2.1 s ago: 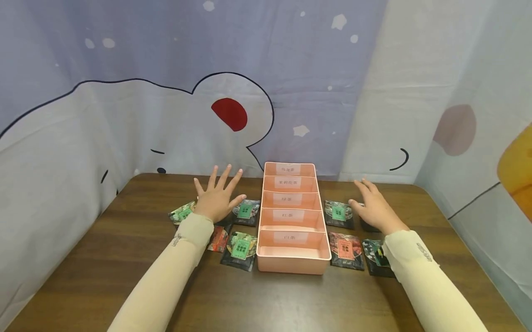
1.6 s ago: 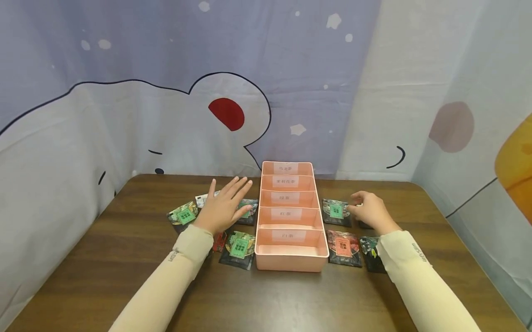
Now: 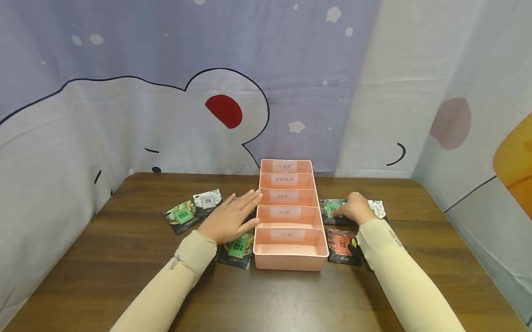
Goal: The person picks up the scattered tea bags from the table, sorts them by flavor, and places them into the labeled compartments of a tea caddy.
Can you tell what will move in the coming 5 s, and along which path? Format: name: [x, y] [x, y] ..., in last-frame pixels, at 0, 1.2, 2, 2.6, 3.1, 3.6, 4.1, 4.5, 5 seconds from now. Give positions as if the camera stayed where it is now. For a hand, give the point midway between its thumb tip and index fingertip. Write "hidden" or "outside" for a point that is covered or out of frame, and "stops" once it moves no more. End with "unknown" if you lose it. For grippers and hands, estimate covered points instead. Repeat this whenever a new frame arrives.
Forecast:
dark tea bag with green label: [333, 211] [338, 203] [343, 186] [327, 180] [308, 181] [304, 191] [302, 199] [302, 204] [302, 204]
right hand: [335, 210] [345, 196] [353, 181] [337, 177] [321, 181] [316, 188] [314, 197] [312, 203] [322, 197]

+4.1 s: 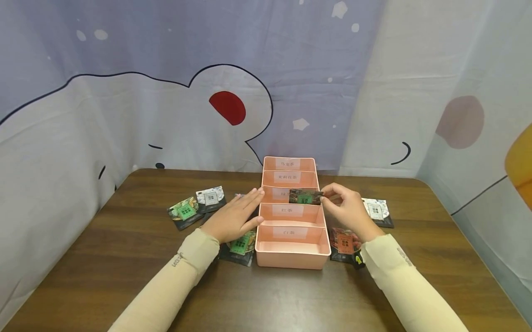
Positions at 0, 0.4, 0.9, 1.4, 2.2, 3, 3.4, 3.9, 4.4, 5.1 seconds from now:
white and black tea bag: [377, 212] [377, 212] [377, 212] [377, 212] [377, 212] [372, 209] [372, 210] [367, 208] [361, 204] [352, 196]
right hand: [317, 196] [315, 201] [325, 196] [350, 194] [375, 201] [375, 214] [375, 213] [376, 205] [371, 197] [365, 192]

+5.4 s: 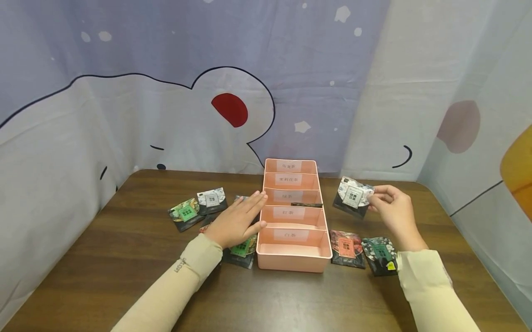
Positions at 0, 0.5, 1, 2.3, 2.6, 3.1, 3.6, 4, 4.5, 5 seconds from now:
white and black tea bag: [352, 197] [351, 192] [335, 200] [311, 242] [308, 251] [305, 244] stops
right hand: [365, 193] [364, 190] [350, 195] [322, 235] [324, 247] [334, 242] [336, 231] [338, 232] [337, 240] [339, 242]

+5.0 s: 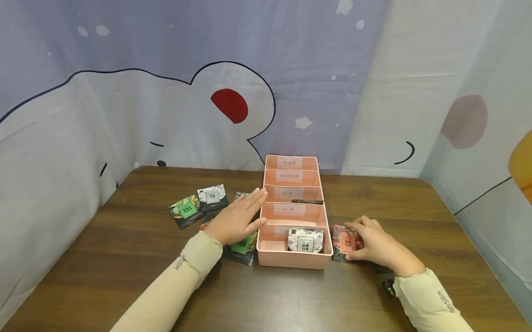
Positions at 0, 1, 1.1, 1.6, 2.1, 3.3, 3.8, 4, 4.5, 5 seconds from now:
red and black tea bag: [347, 243] [349, 231] [350, 228] [348, 222] [348, 211] [316, 202] [311, 214] [310, 219] [308, 223] [308, 225]
right hand: [340, 240] [346, 221] [346, 220] [351, 211] [355, 200] [332, 193] [323, 207] [323, 215] [322, 224] [325, 221]

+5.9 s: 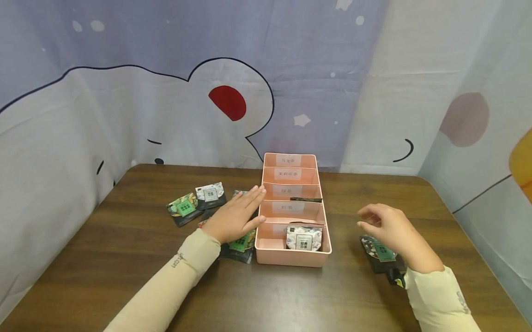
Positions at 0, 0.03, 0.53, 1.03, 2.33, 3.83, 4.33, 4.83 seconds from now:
floral tea bag with teal label: [381, 253] [381, 253] [381, 253] [381, 252] [376, 249] [358, 219] [351, 199] [345, 179]
right hand: [353, 220] [354, 220] [372, 226] [384, 239] [374, 236] [363, 209] [359, 197] [354, 179]

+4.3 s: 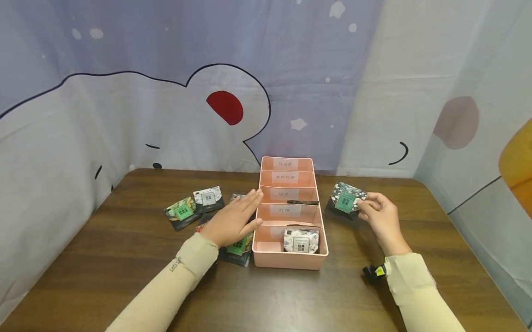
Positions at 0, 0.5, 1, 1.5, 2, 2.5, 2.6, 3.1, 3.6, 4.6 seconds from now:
floral tea bag with teal label: [347, 201] [340, 181] [324, 167] [307, 168] [302, 179] [300, 184] stops
right hand: [355, 199] [350, 181] [334, 170] [318, 169] [312, 178] [310, 183] [310, 185] [312, 185] [319, 188] [315, 205]

